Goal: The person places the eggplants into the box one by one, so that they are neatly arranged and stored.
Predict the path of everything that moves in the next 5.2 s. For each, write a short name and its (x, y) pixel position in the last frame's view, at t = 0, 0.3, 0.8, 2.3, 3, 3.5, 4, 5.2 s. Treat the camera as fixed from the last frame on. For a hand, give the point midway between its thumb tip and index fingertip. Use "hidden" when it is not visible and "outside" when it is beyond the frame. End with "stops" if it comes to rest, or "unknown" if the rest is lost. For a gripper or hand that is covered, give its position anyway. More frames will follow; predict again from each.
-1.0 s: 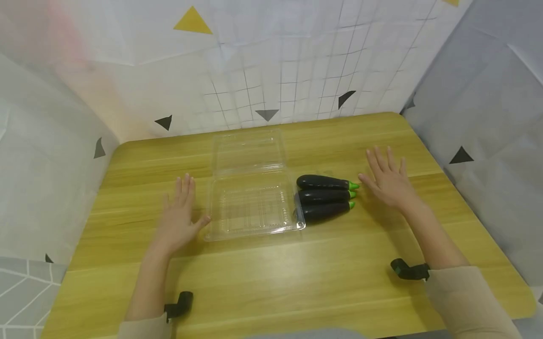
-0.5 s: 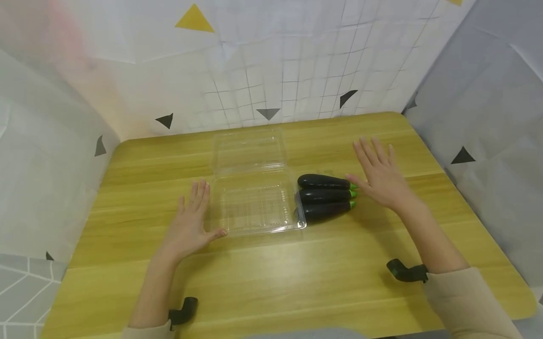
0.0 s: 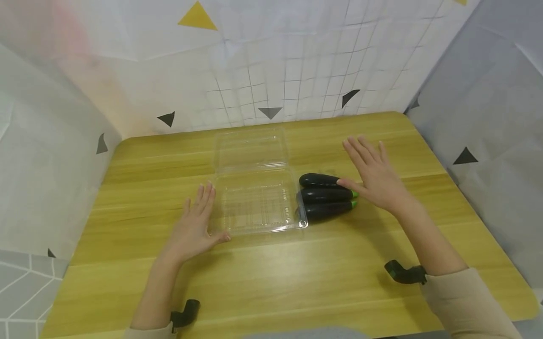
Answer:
dark purple eggplant with green stem: (327, 210) (327, 210) (327, 210) (327, 210) (325, 212) (333, 217) (355, 197) (306, 176)
right hand: (347, 162) (342, 166) (337, 178) (334, 212) (333, 215) (341, 219) (359, 201) (318, 178)

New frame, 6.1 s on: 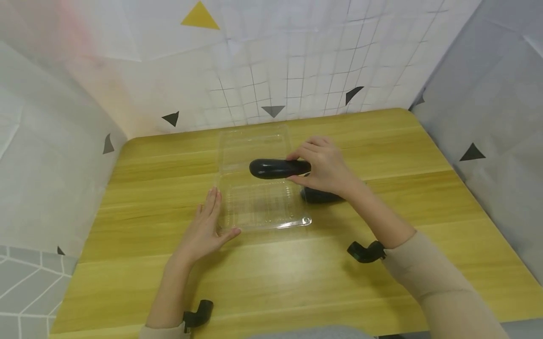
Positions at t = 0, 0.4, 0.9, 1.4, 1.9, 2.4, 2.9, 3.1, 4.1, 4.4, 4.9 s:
dark purple eggplant with green stem: (283, 169) (275, 168) (264, 172) (257, 180) (258, 184) stops
right hand: (294, 170) (286, 170) (274, 174) (266, 181) (265, 184) (264, 186) (272, 185) (280, 189) (318, 181) (327, 180) (342, 180)

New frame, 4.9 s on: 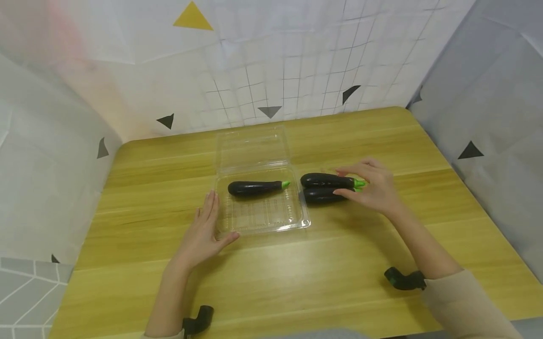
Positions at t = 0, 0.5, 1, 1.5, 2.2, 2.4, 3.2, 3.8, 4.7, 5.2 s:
dark purple eggplant with green stem: (328, 196) (328, 196) (328, 196) (330, 196) (331, 197) (333, 197) (337, 196) (341, 181) (319, 169) (290, 171)
right hand: (341, 181) (348, 185) (343, 190) (341, 197) (342, 199) (345, 199) (352, 199) (356, 184) (338, 171) (312, 173)

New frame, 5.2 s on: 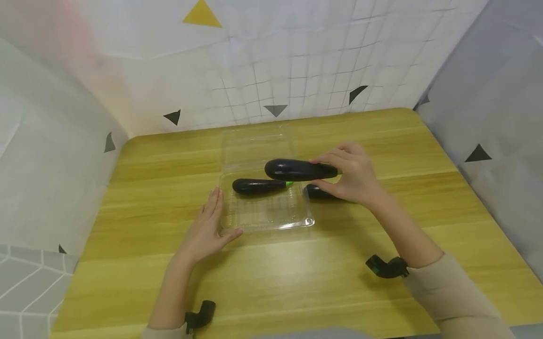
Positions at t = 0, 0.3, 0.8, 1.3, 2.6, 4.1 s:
dark purple eggplant with green stem: (302, 170) (289, 173) (274, 182) (266, 188) (262, 197) (263, 203)
right hand: (318, 172) (305, 173) (289, 184) (280, 188) (274, 197) (298, 194)

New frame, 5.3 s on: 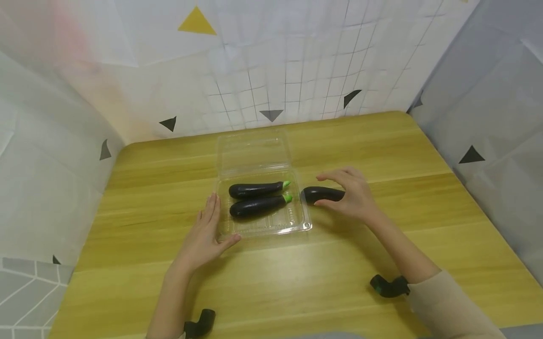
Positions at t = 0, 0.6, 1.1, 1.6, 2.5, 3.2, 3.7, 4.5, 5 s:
dark purple eggplant with green stem: (330, 195) (330, 195) (330, 195) (330, 195) (329, 196) (337, 188) (339, 172) (308, 162) (286, 165)
right hand: (323, 192) (336, 190) (344, 193) (340, 193) (339, 198) (347, 192) (349, 175) (320, 166) (298, 167)

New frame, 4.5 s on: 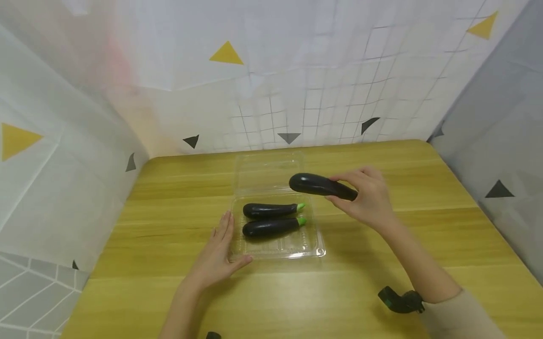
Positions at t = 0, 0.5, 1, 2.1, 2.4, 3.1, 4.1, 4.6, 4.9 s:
dark purple eggplant with green stem: (324, 186) (303, 187) (286, 191) (272, 225) (272, 230) (273, 240) (271, 245) stops
right hand: (336, 189) (314, 189) (298, 193) (282, 224) (281, 230) (282, 241) (284, 246) (286, 244) (286, 235)

